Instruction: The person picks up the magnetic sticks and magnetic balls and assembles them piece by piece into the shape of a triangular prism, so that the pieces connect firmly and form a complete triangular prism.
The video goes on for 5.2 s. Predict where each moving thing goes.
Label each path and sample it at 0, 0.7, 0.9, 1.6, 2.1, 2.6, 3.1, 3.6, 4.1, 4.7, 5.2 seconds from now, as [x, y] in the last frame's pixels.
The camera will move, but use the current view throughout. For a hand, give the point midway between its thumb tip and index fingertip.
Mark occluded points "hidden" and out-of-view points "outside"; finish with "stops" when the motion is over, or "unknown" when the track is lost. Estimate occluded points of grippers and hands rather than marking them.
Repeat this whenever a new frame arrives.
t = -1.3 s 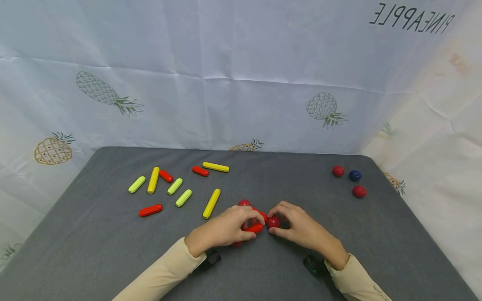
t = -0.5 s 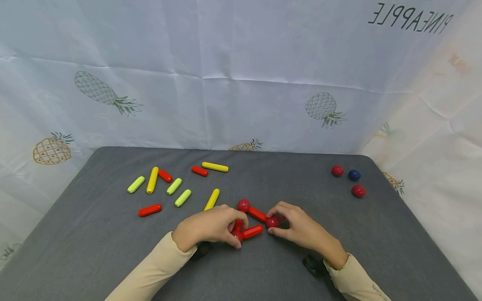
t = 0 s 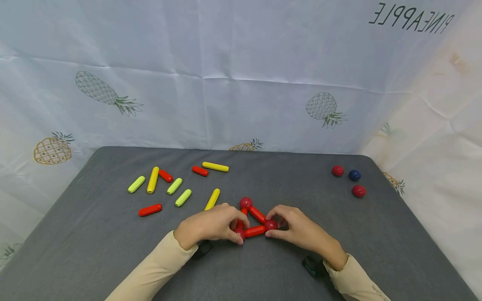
short lime green magnetic stick: [183, 197] [183, 197] [183, 197] [183, 197] [185, 197] [194, 199] [215, 199] [229, 207] [237, 214] stops
left hand: [245, 240] [229, 212] [220, 203] [199, 194] [191, 198] [199, 201] [218, 204] [233, 210] [239, 218] [241, 219] [231, 200]

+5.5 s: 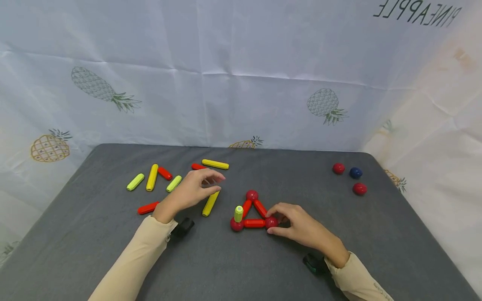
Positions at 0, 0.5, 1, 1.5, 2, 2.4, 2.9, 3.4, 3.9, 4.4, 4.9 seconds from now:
short red magnetic stick: [199, 166] [199, 166] [202, 170] [200, 176] [203, 177] [210, 177] [225, 181] [237, 186] [246, 188] [258, 197] [266, 207]
left hand: [221, 187] [206, 177] [203, 176] [201, 178] [204, 180] [213, 180] [227, 184] [240, 189] [249, 192] [261, 201] [269, 211]

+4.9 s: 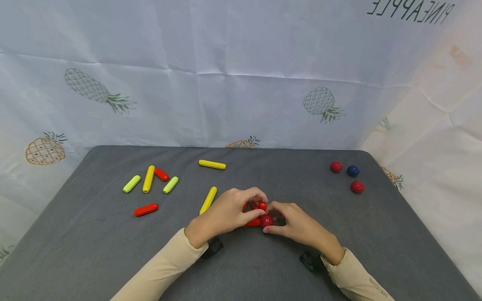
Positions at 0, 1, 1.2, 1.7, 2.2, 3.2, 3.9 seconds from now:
short red magnetic stick: [262, 207] [266, 216] [266, 216] [268, 214] stops
left hand: [265, 211] [268, 220] [268, 218] [248, 216] [236, 227] [235, 229] [238, 230]

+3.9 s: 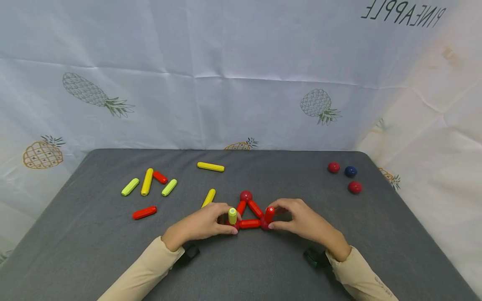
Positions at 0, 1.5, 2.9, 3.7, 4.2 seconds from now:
red magnetic ball: [355, 187] [355, 187] [350, 191] [338, 189] [328, 188]
right hand: [268, 222] [336, 184] [350, 193] [335, 190] [326, 189]

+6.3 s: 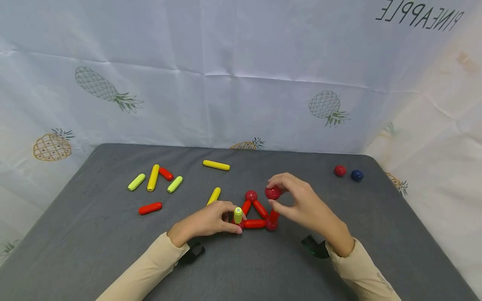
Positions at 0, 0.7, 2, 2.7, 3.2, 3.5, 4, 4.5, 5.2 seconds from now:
red magnetic ball: [273, 192] [251, 199] [239, 206] stops
right hand: [270, 198] [247, 206] [246, 209] [275, 191] [292, 182] [302, 178] [314, 173] [325, 169] [333, 169]

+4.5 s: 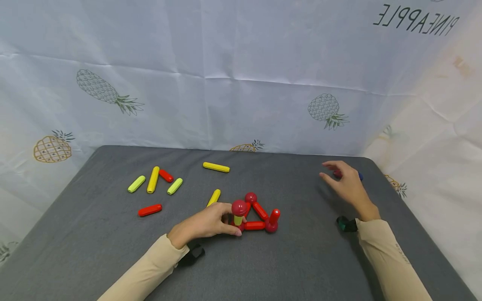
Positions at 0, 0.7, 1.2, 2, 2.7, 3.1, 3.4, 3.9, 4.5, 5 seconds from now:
red magnetic ball: [337, 174] [337, 174] [339, 175] [329, 176] [321, 176] [312, 179] [304, 182] [291, 190] [281, 200] [275, 205]
right hand: [324, 171] [332, 171] [335, 177] [327, 178] [319, 178] [308, 182] [300, 185] [287, 195] [278, 207] [274, 214]

